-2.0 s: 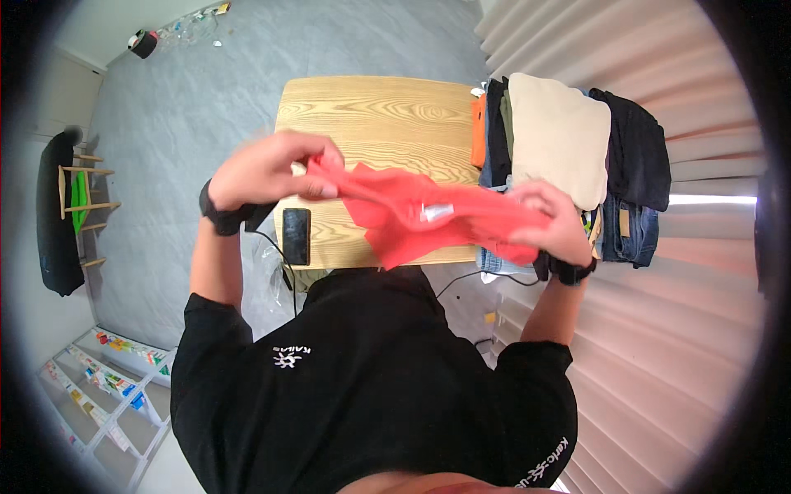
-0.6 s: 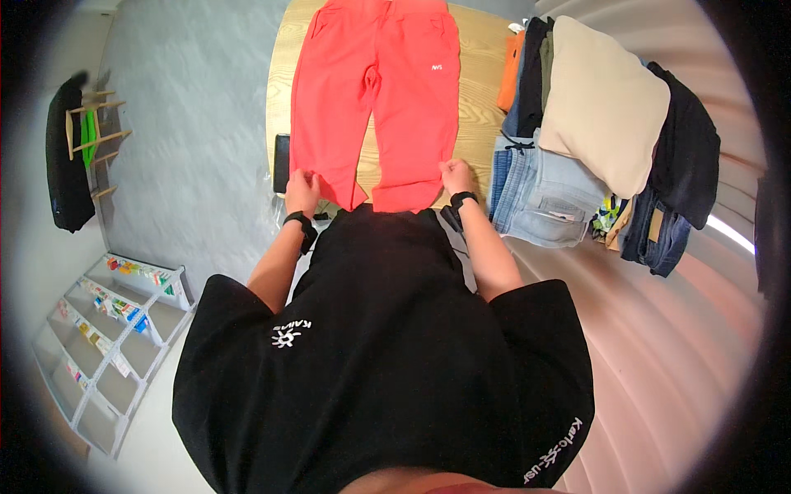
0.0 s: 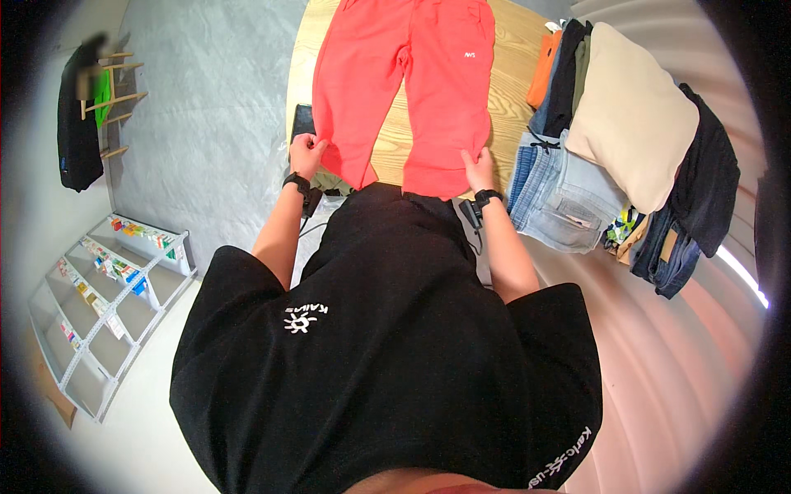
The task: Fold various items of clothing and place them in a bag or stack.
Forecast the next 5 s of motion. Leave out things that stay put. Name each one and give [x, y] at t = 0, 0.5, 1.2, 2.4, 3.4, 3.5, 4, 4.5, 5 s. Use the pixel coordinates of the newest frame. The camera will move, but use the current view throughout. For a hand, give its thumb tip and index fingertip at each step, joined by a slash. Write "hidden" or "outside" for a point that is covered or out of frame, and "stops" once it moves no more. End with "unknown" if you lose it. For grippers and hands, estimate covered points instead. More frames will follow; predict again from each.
coral red pants: [403, 72] [407, 65] [407, 73] [381, 79] [375, 93] [378, 101] [391, 119] [378, 112] [368, 114]
left hand: [325, 142]/[316, 144] [320, 146]/[326, 138] [307, 150]/[312, 152] [324, 154]/[341, 159] [281, 183]/[285, 171] [268, 166]/[272, 154] [255, 95]/[263, 89] [239, 112]/[245, 111] [229, 126]/[234, 128]
right hand: [462, 150]/[468, 144] [471, 176]/[468, 170] [483, 178]/[481, 171] [394, 162]/[390, 149] [464, 84]/[468, 76] [474, 114]/[478, 111] [457, 199]/[460, 194] [499, 148]/[502, 143] [486, 143]/[489, 137]

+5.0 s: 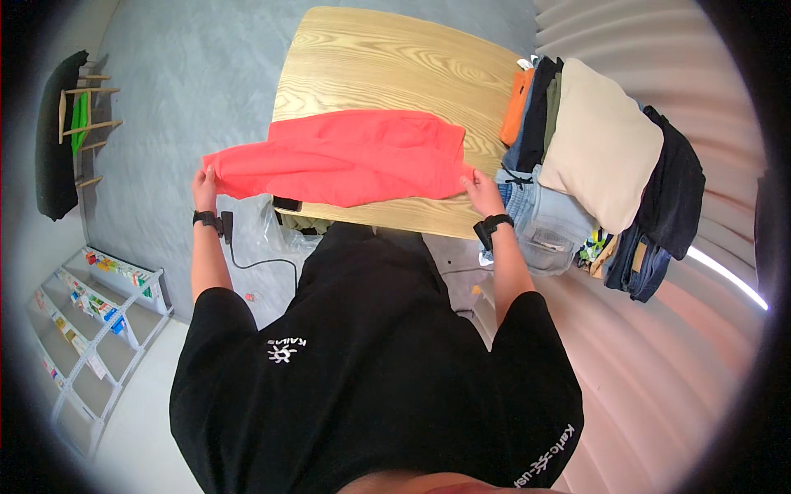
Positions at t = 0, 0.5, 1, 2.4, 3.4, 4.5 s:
coral red pants: [350, 157] [343, 157] [335, 158] [725, 220] [387, 151] [386, 125]
left hand: [210, 166]/[215, 168] [203, 171]/[208, 176] [210, 171]/[212, 178] [546, 137]/[553, 68] [247, 156]/[241, 150] [274, 109]/[271, 118]
right hand: [463, 181]/[464, 174] [453, 142]/[453, 140] [435, 135]/[441, 137] unknown

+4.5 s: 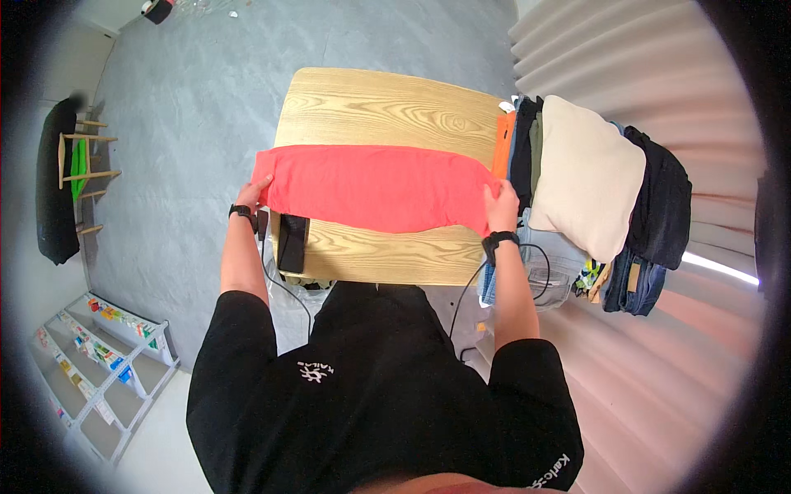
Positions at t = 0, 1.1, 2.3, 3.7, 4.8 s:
coral red pants: [379, 188] [383, 185] [287, 305] [310, 284] [310, 284]
left hand: [271, 174]/[269, 181] [351, 184]/[330, 177] [301, 345]/[292, 341] [360, 249]/[361, 243] [408, 239]/[408, 235]
right hand: [484, 185]/[496, 179] [431, 188]/[443, 183] [317, 314]/[313, 292] [521, 267]/[551, 252] [570, 278]/[569, 270]

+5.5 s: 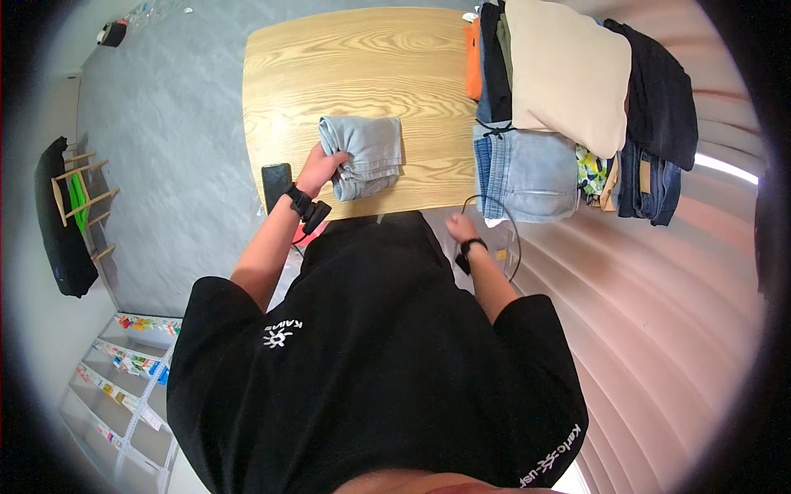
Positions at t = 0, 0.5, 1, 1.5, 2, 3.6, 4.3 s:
light blue denim shorts: [362, 156] [361, 154] [363, 155] [376, 151] [368, 106] [358, 123] [360, 124]
left hand: [346, 156]/[348, 142] [344, 153]/[347, 144] [345, 152]/[346, 145] [358, 144]/[361, 143] [296, 95]/[291, 81] [266, 136]/[254, 137] [271, 161]/[274, 134]
right hand: [447, 223]/[451, 225] [452, 215]/[453, 209] [448, 247]/[449, 245] [392, 159]/[398, 140] [446, 77]/[455, 60] [430, 126]/[452, 103] [428, 143]/[441, 111]

